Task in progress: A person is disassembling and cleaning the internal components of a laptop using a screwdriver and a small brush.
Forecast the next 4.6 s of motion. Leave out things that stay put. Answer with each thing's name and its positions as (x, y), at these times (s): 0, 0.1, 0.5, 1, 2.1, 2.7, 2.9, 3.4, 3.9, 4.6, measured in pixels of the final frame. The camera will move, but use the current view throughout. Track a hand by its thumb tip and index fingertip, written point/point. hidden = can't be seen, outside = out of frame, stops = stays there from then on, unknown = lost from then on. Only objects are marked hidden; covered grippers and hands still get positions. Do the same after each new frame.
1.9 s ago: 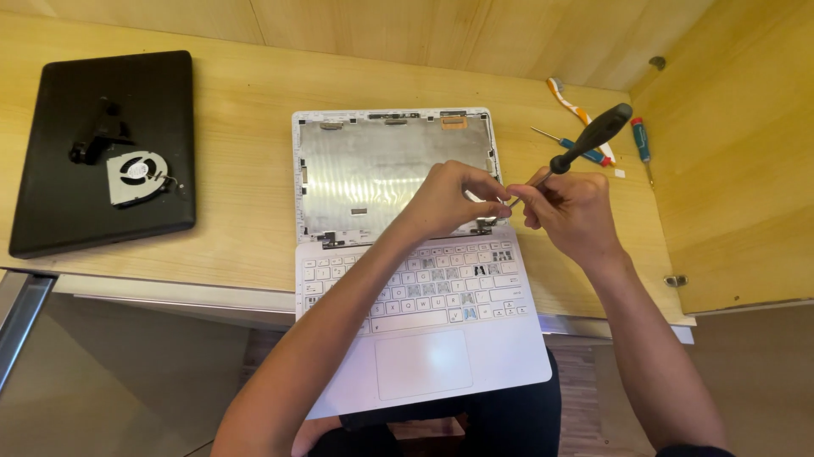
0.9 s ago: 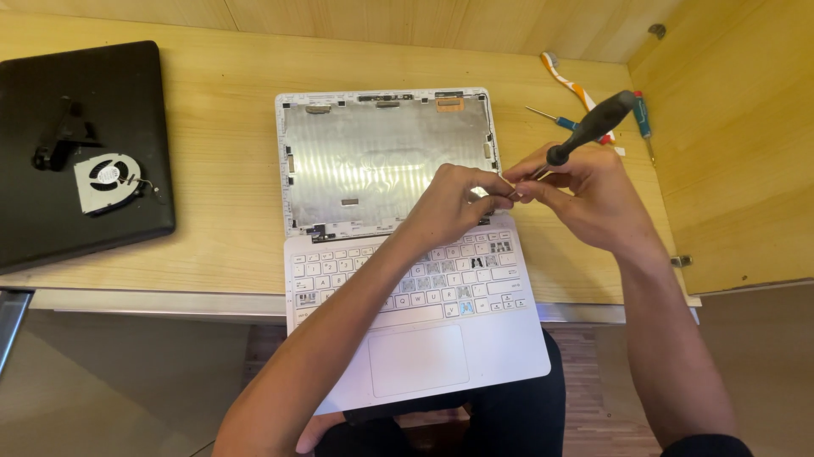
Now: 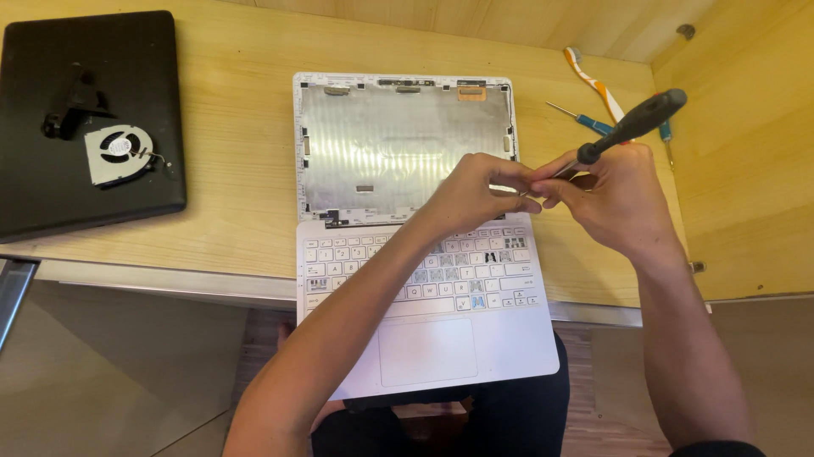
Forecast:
white laptop: (412, 225) (412, 225) (412, 225) (412, 225) (422, 207) (415, 214) (416, 214) (420, 213) (419, 222) (421, 221)
long black-handled screwdriver: (588, 154) (586, 148) (600, 143) (597, 194) (574, 211) stops
orange and white toothbrush: (598, 89) (598, 89) (598, 89) (598, 89) (631, 118) (577, 107) (598, 88) (582, 158) (553, 200) (543, 195)
left hand: (539, 212)/(549, 193) (532, 201)/(524, 200) (537, 200)/(552, 188) (515, 193)/(536, 167) (283, 91)/(271, 54) (269, 97)/(278, 74) (268, 98)/(279, 75) (270, 97)/(283, 78) (267, 101)/(281, 84) (269, 98)/(280, 77)
right hand: (537, 185)/(533, 177) (534, 180)/(533, 177) (531, 168)/(537, 163) (604, 204)/(598, 193) (636, 126)/(630, 120) (582, 108)/(579, 105) (601, 91)/(601, 87) (589, 158)/(590, 159) (559, 200)/(562, 201) (555, 193)/(555, 198)

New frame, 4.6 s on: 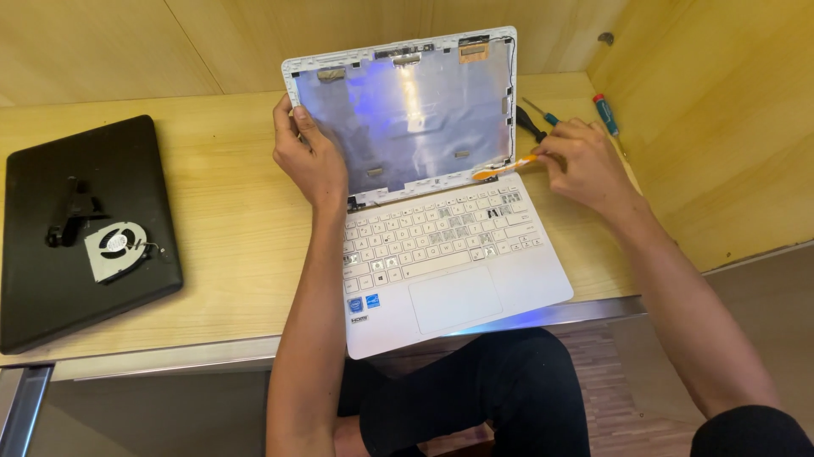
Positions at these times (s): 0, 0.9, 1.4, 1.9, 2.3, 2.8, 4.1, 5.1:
orange and white toothbrush: (528, 160) (532, 152) (533, 156) (534, 150) (510, 161) (475, 169) (410, 188) (510, 179)
left hand: (291, 109)/(297, 93) (293, 109)/(301, 93) (294, 107)/(301, 94) (298, 109)/(300, 97) (296, 110)/(299, 94) (297, 112)/(292, 96) (299, 119)/(300, 97) (298, 118)/(314, 126)
right hand: (537, 157)/(539, 161) (537, 149)/(544, 152) (545, 154)/(539, 154) (551, 148)/(548, 145) (523, 158)/(519, 155) (489, 166)/(487, 164) (425, 180)/(427, 185) (526, 189)/(521, 183)

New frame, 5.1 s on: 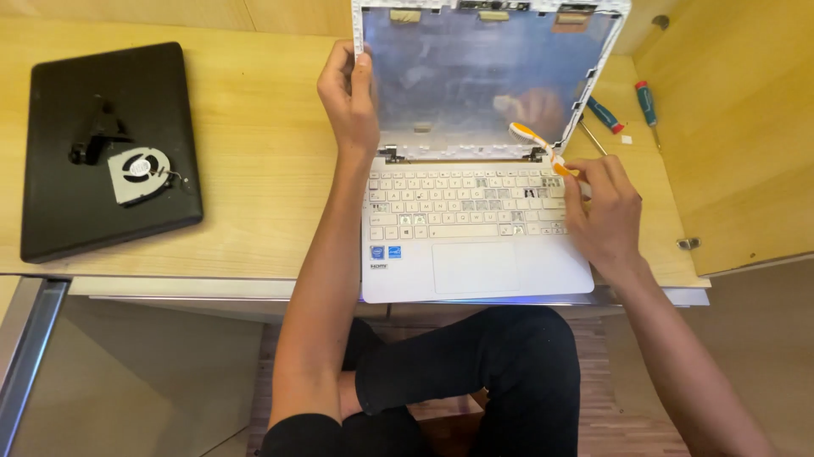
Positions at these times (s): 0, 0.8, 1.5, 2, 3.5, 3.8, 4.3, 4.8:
white laptop: (468, 163) (487, 166) (487, 159) stops
orange and white toothbrush: (557, 163) (464, 152) (466, 169) (459, 167) (441, 199) (436, 202) (441, 200) (441, 196)
left hand: (361, 53)/(374, 66) (389, 244)/(384, 213) (403, 233)/(386, 219) (392, 231)/(391, 224) (382, 211)/(373, 206) (382, 214)/(373, 209) stops
right hand: (572, 176)/(568, 169) (474, 154)/(479, 152) (475, 172)/(480, 165) (471, 167)/(468, 164) (455, 192)/(457, 197) stops

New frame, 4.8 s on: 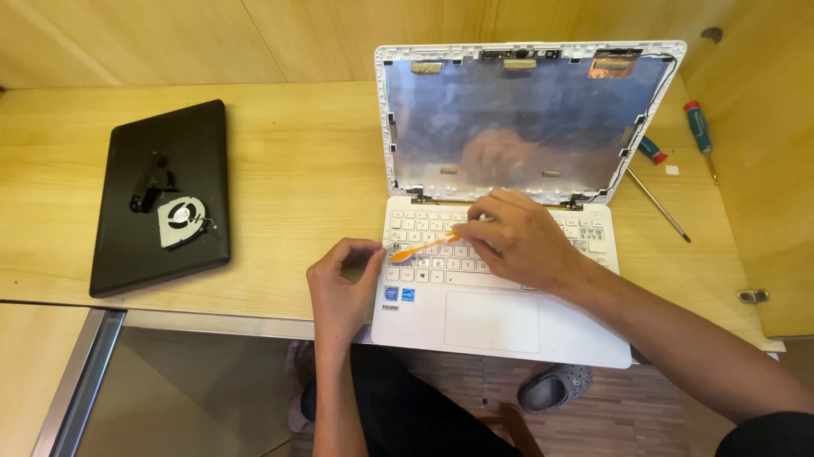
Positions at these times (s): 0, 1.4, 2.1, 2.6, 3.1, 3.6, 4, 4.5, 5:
orange and white toothbrush: (449, 237) (445, 242) (445, 242) (446, 235) (456, 235) (459, 231) (445, 238) (456, 234) (464, 202)
right hand: (468, 234)/(470, 241) (462, 238)/(461, 240) (460, 234)/(453, 235) (463, 229)/(458, 234) (474, 227)/(473, 234) (476, 225)/(476, 231) (465, 230)/(451, 233) (478, 225)/(473, 231) (486, 197)/(476, 201)

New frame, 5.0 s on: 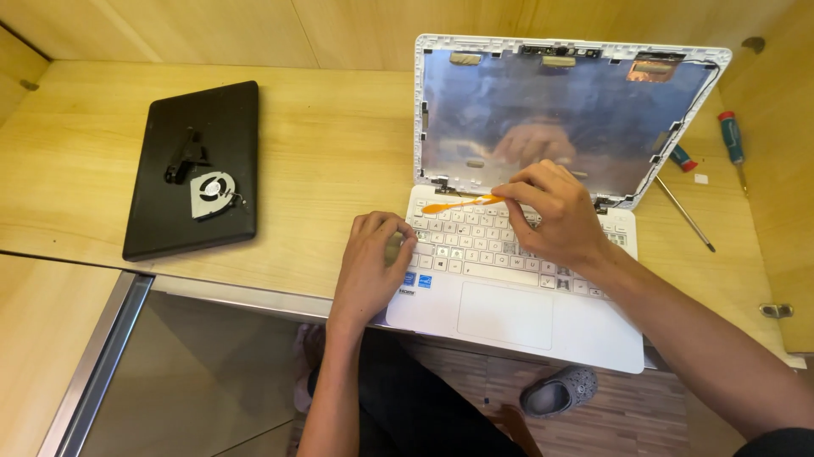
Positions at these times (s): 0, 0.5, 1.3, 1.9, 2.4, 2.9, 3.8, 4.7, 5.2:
left hand: (414, 243)/(415, 242) (413, 247)/(411, 243) (425, 252)/(422, 244) (421, 250)/(419, 243) (447, 283)/(425, 249) (450, 281)/(426, 251) (438, 307)/(432, 259) (412, 267)/(406, 248) (407, 264)/(408, 246)
right hand: (510, 196)/(500, 199) (508, 201)/(501, 203) (506, 203)/(498, 202) (507, 206)/(499, 205) (506, 204)/(498, 204) (505, 205)/(496, 204) (502, 208)/(495, 207) stops

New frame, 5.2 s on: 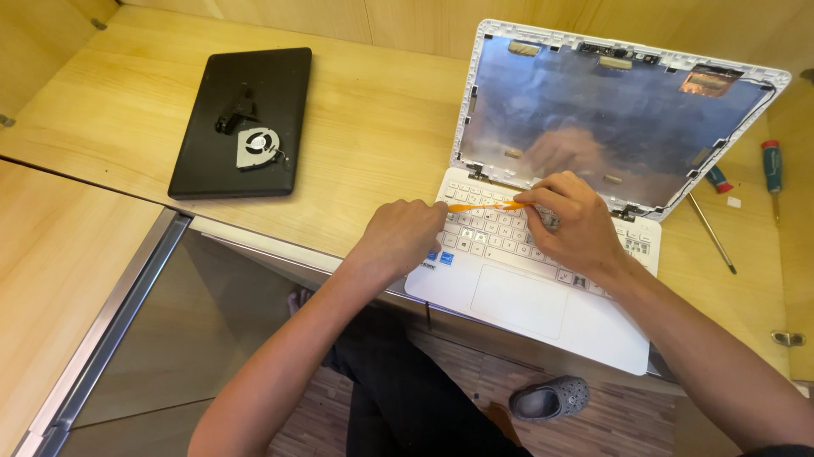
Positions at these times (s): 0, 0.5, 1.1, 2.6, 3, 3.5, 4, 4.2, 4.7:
orange and white toothbrush: (510, 204) (515, 201) (492, 214) (480, 219) (483, 213) (476, 221) (486, 217) stops
small white keycap: hidden hidden (401, 216) (414, 228) stops
left hand: (431, 241)/(434, 225) (436, 240)/(439, 222) (407, 219)/(398, 221) (412, 235)/(407, 230) (405, 227)/(406, 220) (405, 227)/(408, 218) stops
right hand: (530, 207)/(519, 203) (534, 203)/(524, 199) (519, 209)/(502, 213) (506, 217)/(488, 220) (508, 211)/(492, 212) (501, 222)/(483, 224) (513, 212)/(496, 216) stops

